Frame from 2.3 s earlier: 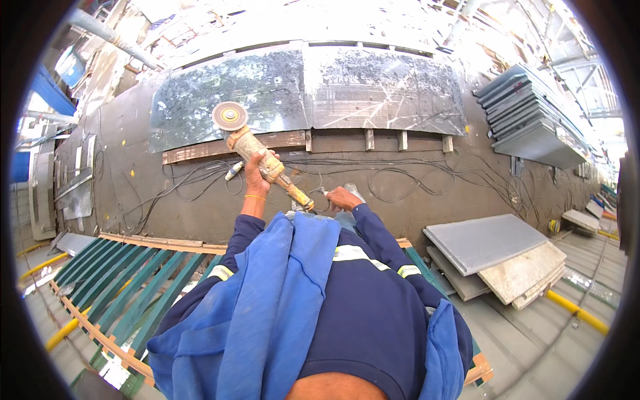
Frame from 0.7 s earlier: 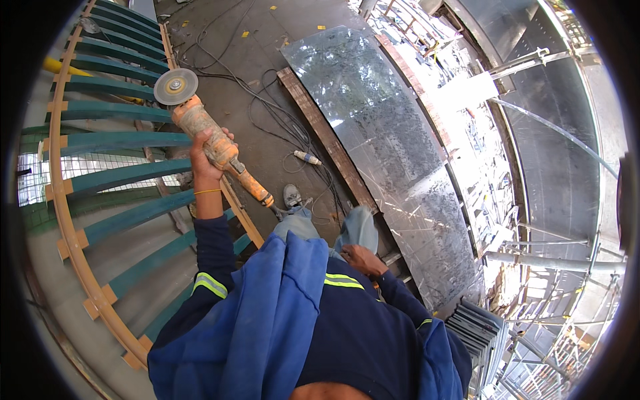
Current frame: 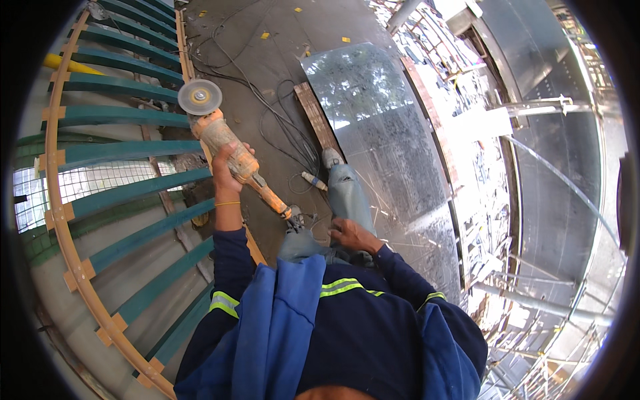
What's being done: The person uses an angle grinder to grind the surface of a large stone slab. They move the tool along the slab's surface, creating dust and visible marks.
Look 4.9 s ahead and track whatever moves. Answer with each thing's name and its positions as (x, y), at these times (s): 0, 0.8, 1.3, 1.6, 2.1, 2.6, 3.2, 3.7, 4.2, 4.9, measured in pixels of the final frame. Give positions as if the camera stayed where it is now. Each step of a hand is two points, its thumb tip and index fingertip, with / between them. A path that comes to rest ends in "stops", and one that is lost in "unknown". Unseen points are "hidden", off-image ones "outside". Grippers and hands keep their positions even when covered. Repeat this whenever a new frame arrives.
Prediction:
orange angle grinder: (229, 150) (272, 72) (283, 51) (286, 54) (296, 56) (303, 73) (310, 69) stops
left hand: (230, 144)/(237, 141) (285, 70)/(281, 71) (249, 192)/(247, 191) (255, 173)/(255, 173) (283, 100)/(284, 97) (310, 73)/(309, 74) (316, 69)/(313, 71) stops
right hand: (328, 232)/(331, 225) (291, 120)/(302, 120) (287, 91)/(298, 95) (293, 90)/(302, 94) (307, 87)/(313, 90) (311, 99)/(319, 93) (313, 93)/(318, 88) (312, 90)/(316, 86) stops

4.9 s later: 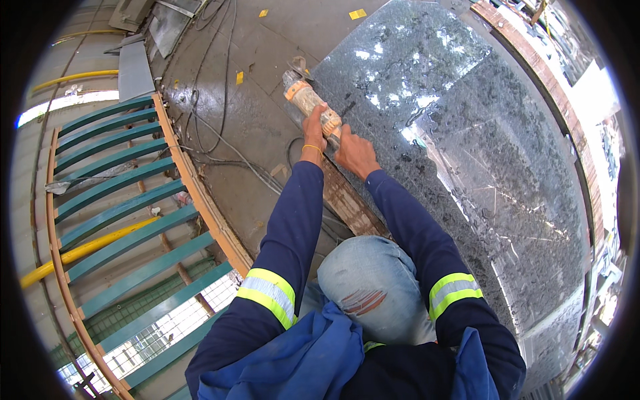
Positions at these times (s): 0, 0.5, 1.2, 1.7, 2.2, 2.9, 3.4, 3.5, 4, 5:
left hand: (325, 105)/(325, 107) (325, 104)/(326, 106) (323, 99)/(323, 102) (325, 101)/(326, 103) (324, 102)/(324, 104) (327, 103)/(327, 105) (328, 101)/(328, 104) (327, 102)/(327, 104) (285, 180)/(285, 180) (251, 287)/(250, 289)

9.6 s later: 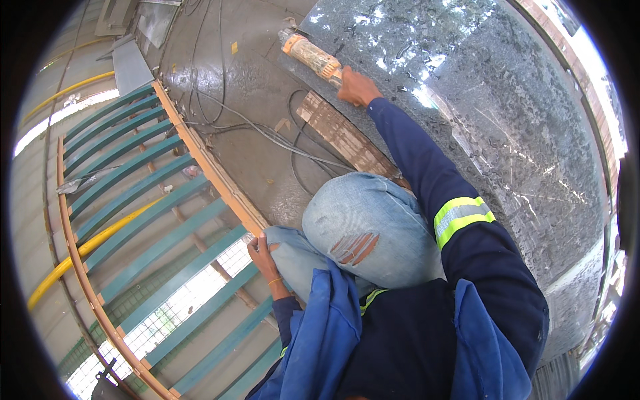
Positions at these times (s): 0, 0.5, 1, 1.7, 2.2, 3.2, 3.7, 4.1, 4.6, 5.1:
orange angle grinder: (313, 56) (315, 55) (319, 59) (319, 60) (319, 58) (318, 59) (320, 60) (321, 61) (320, 60) (325, 64)
right hand: (346, 90)/(350, 78) (350, 90)/(352, 79) (355, 94)/(357, 84) (355, 95)/(358, 84) (353, 91)/(357, 80) (352, 93)/(356, 81) (356, 94)/(360, 84) (355, 97)/(362, 83) (356, 94)/(359, 83) (360, 101)/(365, 88)

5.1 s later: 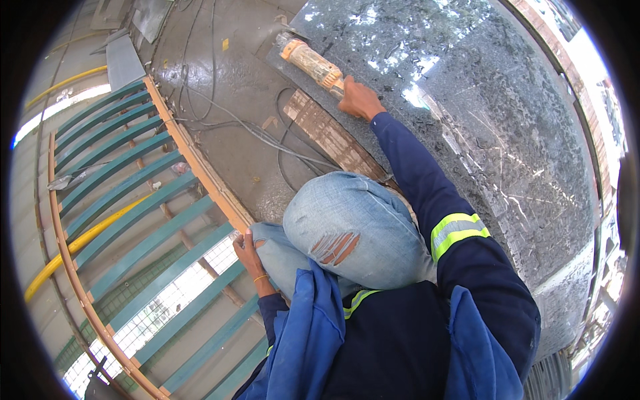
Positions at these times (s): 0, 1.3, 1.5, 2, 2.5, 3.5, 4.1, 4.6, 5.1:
left hand: (247, 231)/(243, 234) (247, 228)/(243, 232) (247, 229)/(243, 234) (248, 228)/(243, 232) (248, 227)/(244, 232) (249, 227)/(243, 231) (249, 226)/(243, 231) (296, 91)/(291, 92) (321, 59)/(320, 63)
right hand: (346, 100)/(352, 88) (345, 96)/(349, 83) (349, 100)/(353, 88) (350, 98)/(352, 87) (354, 102)/(357, 90) (348, 96)/(351, 84) (335, 89)/(339, 78) (342, 92)/(347, 81) (344, 98)/(349, 87)

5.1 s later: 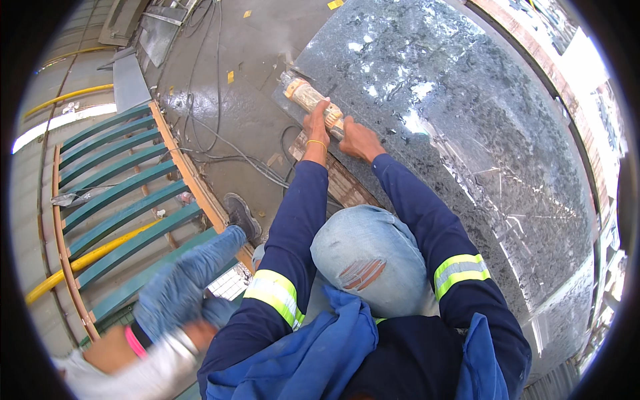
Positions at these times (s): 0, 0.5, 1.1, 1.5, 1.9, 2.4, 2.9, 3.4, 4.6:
right hand: (348, 139)/(352, 127) (335, 133)/(339, 121) (339, 135)/(344, 124) (333, 135)/(339, 123) (345, 142)/(349, 129) (344, 138)/(347, 126) (342, 138)/(346, 125) (345, 143)/(350, 130) (347, 143)/(351, 130)

